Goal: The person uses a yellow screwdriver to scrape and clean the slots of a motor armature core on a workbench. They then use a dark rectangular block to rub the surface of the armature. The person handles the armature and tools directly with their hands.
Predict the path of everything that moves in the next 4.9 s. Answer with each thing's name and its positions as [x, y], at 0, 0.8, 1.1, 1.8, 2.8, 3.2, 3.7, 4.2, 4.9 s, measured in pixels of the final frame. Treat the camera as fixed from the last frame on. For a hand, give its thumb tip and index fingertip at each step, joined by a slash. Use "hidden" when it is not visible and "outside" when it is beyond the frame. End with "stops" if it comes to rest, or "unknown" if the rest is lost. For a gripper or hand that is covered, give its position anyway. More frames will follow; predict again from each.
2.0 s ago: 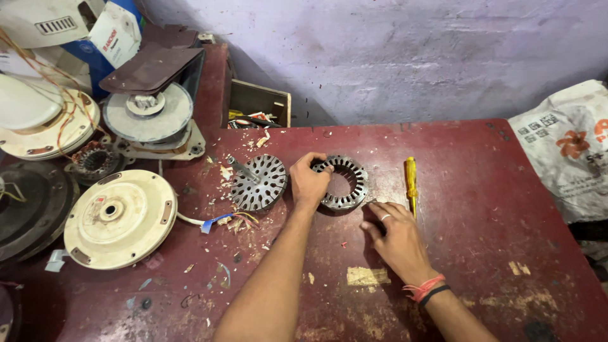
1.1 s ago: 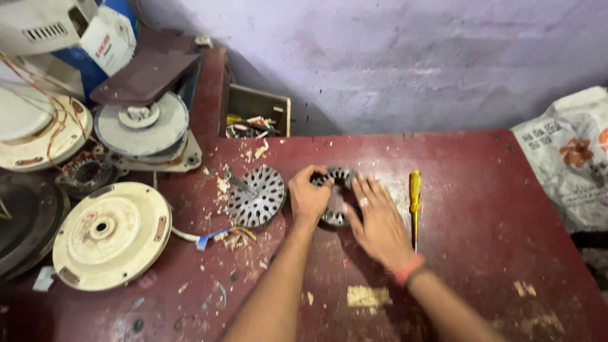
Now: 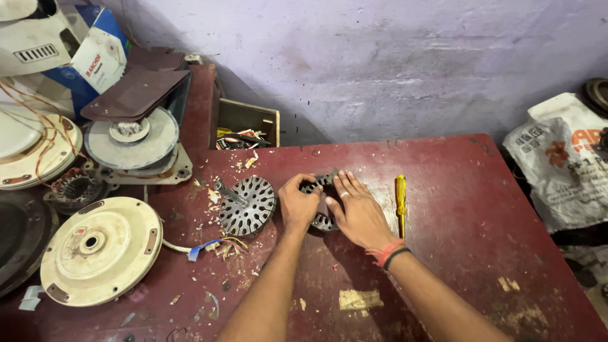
dark rectangular abrasive block: [335, 176] [337, 175] [339, 184] [352, 208] [343, 201] [345, 199] [340, 195] [331, 185] [331, 188]
left hand: [319, 186]/[313, 180] [319, 187]/[313, 180] [320, 186]/[314, 178] [313, 204]/[314, 173] [318, 196]/[314, 178] stops
right hand: [335, 207]/[344, 183] [336, 207]/[346, 186] [339, 210]/[348, 188] [350, 227]/[354, 209] [334, 219]/[341, 192] [336, 217]/[342, 191] [335, 218]/[340, 191] [334, 216]/[341, 191] [329, 211]/[332, 185]

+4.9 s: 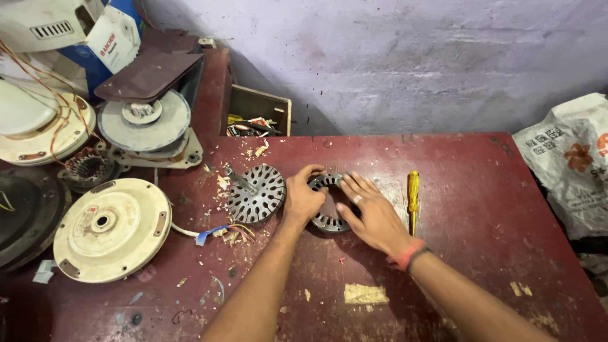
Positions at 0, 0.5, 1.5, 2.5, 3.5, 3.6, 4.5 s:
slotted metal motor core ring: [331, 201] [330, 202] [339, 189] [348, 190] stops
dark rectangular abrasive block: [341, 181] [339, 185] [369, 216] [334, 214] [331, 211] [332, 216] [331, 211]
left hand: [324, 188]/[323, 169] [317, 182]/[321, 168] [335, 176]/[354, 137] [371, 193]/[370, 175] [364, 186]/[362, 177] stops
right hand: [338, 205]/[342, 179] [347, 215]/[344, 197] [375, 234]/[375, 221] [331, 249]/[336, 221] [335, 252]/[339, 229] [335, 255]/[336, 215] [331, 252]/[333, 228]

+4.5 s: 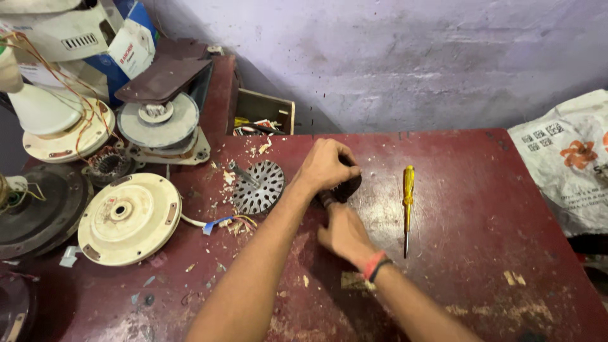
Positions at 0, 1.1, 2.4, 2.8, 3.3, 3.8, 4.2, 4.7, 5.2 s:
left hand: [357, 173]/[354, 166] [360, 172]/[358, 166] [360, 171]/[358, 165] [361, 172]/[359, 166] [360, 171]/[357, 165] [360, 168]/[357, 163] [361, 167]/[358, 161] [358, 166]/[356, 159] [346, 182]/[330, 167]
right hand: [326, 237]/[329, 215] [323, 235]/[330, 222] [325, 236]/[334, 219] [325, 236]/[333, 212] [321, 233]/[330, 221] [325, 233]/[331, 206] [323, 230]/[327, 206] [318, 221]/[330, 209] [323, 213]/[332, 208]

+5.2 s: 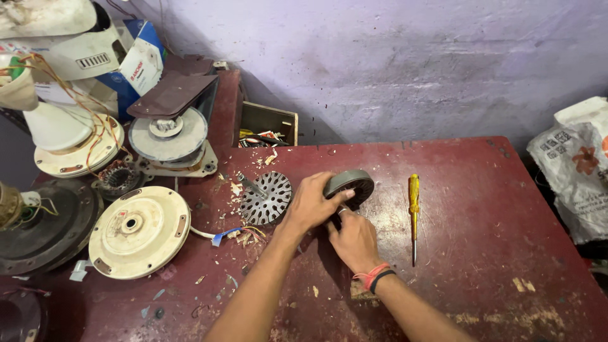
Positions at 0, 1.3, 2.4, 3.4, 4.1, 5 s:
left hand: [353, 194]/[336, 179] [364, 177]/[346, 169] [362, 176]/[346, 169] [364, 178]/[349, 171] stops
right hand: [330, 225]/[338, 220] [334, 247]/[339, 218] [336, 246]/[341, 206] [334, 243]/[336, 217] [333, 247]/[335, 219] [333, 238]/[337, 218]

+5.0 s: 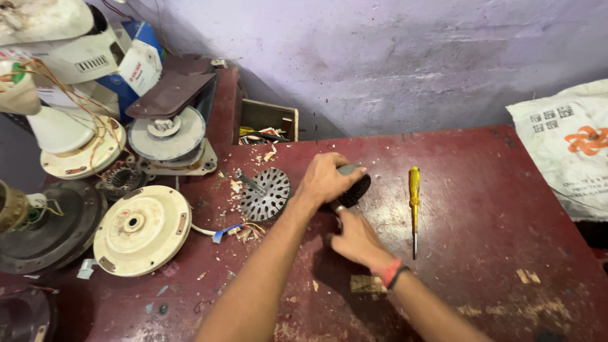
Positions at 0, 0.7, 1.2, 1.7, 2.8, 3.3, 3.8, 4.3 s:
slotted metal motor core ring: [349, 187] [350, 188] [351, 186] [352, 185] [348, 188] [343, 177] stops
right hand: [331, 231]/[335, 212] [336, 239]/[340, 206] [342, 246]/[342, 206] [342, 242]/[343, 201] [343, 237]/[345, 209] [332, 231]/[338, 202] [329, 233]/[334, 195] [333, 234]/[341, 214]

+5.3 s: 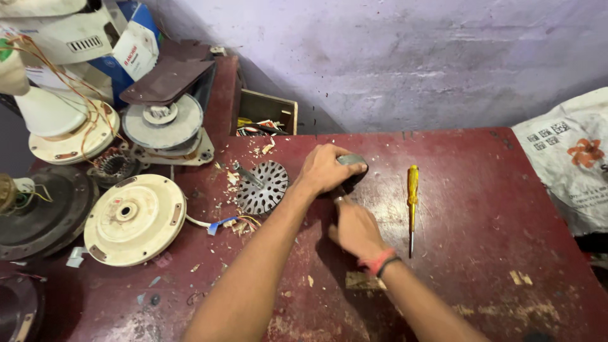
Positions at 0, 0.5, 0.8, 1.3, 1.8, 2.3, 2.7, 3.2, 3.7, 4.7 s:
right hand: [333, 232]/[339, 205] [334, 231]/[341, 203] [334, 234]/[341, 209] [333, 232]/[341, 197] [334, 234]/[341, 213] [335, 230]/[340, 194] [334, 229]/[339, 192] [335, 229]/[340, 204] [334, 226]/[339, 191] [336, 226]/[340, 191]

